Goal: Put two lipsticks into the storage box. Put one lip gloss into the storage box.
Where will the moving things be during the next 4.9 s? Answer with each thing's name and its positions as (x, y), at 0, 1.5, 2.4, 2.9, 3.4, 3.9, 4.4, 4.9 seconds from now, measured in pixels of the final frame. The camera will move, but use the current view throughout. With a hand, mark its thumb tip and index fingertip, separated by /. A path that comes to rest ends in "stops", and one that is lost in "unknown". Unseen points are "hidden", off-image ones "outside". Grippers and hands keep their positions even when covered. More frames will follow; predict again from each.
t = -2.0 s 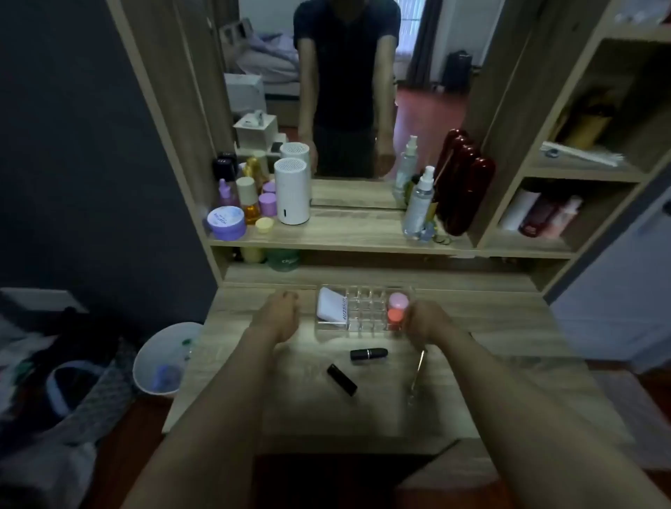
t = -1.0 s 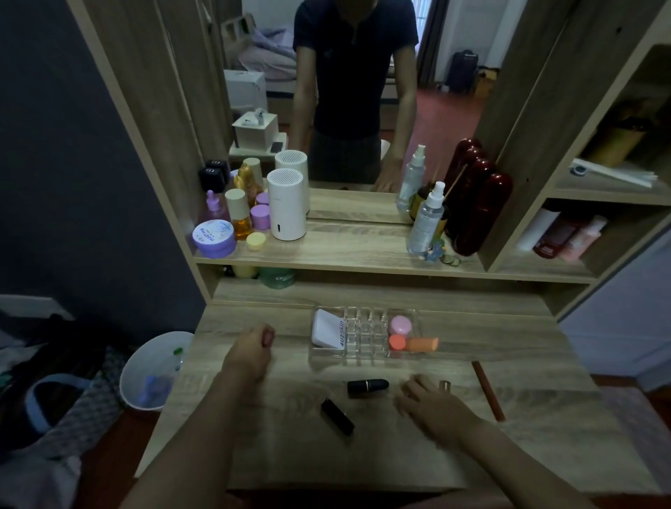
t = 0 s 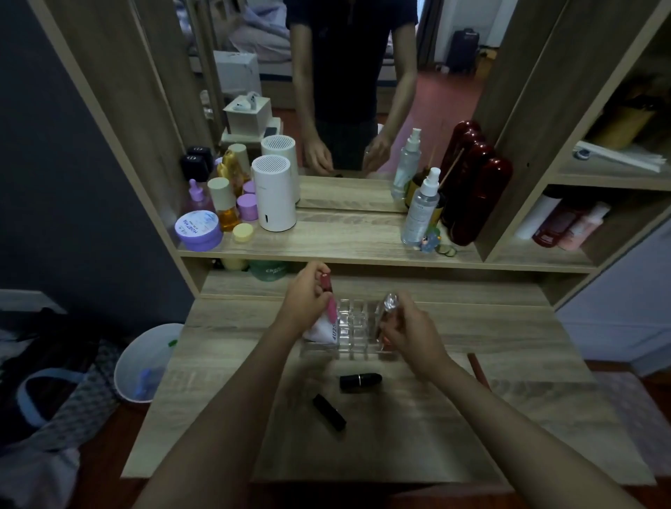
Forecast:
pink lipstick with metallic cap: (329, 296) (347, 301) stops
gold lipstick with silver top: (385, 317) (362, 299) stops
slim red-brown lip gloss: (478, 372) (478, 372) (454, 301) (384, 291) (392, 284) (376, 297) stops
left hand: (324, 294)/(328, 274) (338, 302)/(328, 275) (316, 312)/(315, 300) (360, 295)/(363, 289) (360, 324)/(358, 334) (318, 329)/(320, 327) (318, 410)/(330, 391) (318, 414)/(325, 398)
right hand: (383, 323)/(382, 307) (433, 291)/(436, 289) (460, 304)/(457, 295) (398, 295)/(397, 284) (402, 276)/(402, 273) (376, 300)/(373, 292) (379, 304)/(375, 296) (379, 302)/(376, 291)

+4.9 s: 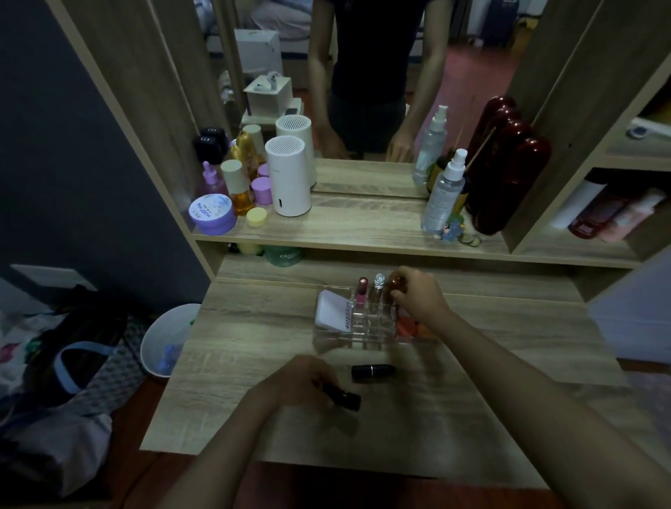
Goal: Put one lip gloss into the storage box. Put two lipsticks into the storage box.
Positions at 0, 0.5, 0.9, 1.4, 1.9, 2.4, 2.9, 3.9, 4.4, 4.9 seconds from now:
square black lipstick: (342, 397) (339, 321) (350, 303) (357, 303) (359, 305) stops
rounded black lipstick: (372, 372) (372, 372) (370, 373) (390, 313) (374, 301) (375, 308) stops
left hand: (329, 402)/(336, 386) (335, 326)/(339, 312) (350, 309)/(348, 290) (354, 310)/(359, 289) (359, 312)/(359, 302) (362, 307)/(360, 296) (380, 282)/(381, 272) (364, 290)/(365, 265) (358, 293)/(361, 270) (351, 298)/(351, 274)
right hand: (395, 292)/(392, 280) (388, 360)/(385, 349) (380, 377)/(381, 367) (396, 312)/(390, 307) (380, 298)/(376, 286) (380, 302)/(372, 293) (384, 295)/(380, 290) (401, 279)/(392, 276) (396, 280)/(391, 273) (402, 282)/(399, 272)

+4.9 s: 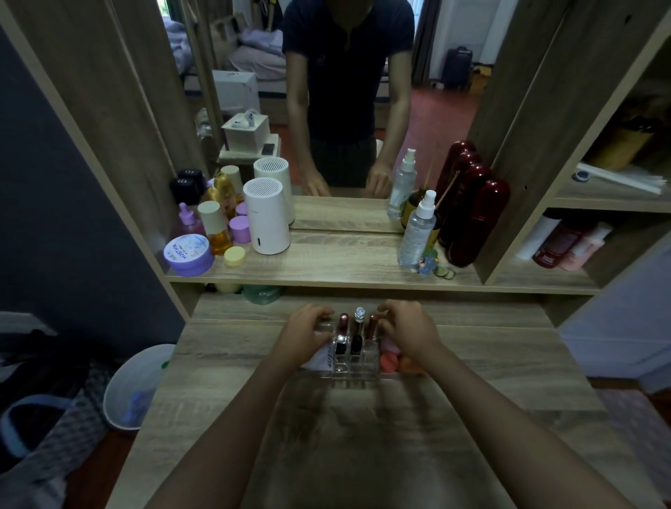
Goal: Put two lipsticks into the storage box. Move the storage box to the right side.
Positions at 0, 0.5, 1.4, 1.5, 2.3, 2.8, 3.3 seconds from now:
clear cosmetics storage box: (355, 353) (355, 353) (355, 353) (358, 353) (447, 356) (494, 357) (508, 359)
left hand: (332, 335)/(332, 310) (274, 340)/(277, 330) (293, 368)/(296, 364) (295, 369)/(301, 364) (383, 371)/(384, 367) (426, 370)/(426, 364) (439, 375)/(441, 368)
right hand: (382, 317)/(379, 306) (449, 350)/(442, 345) (434, 382)/(417, 383) (437, 379)/(421, 381) (523, 385)/(510, 389) (570, 388)/(569, 391) (580, 392)/(584, 393)

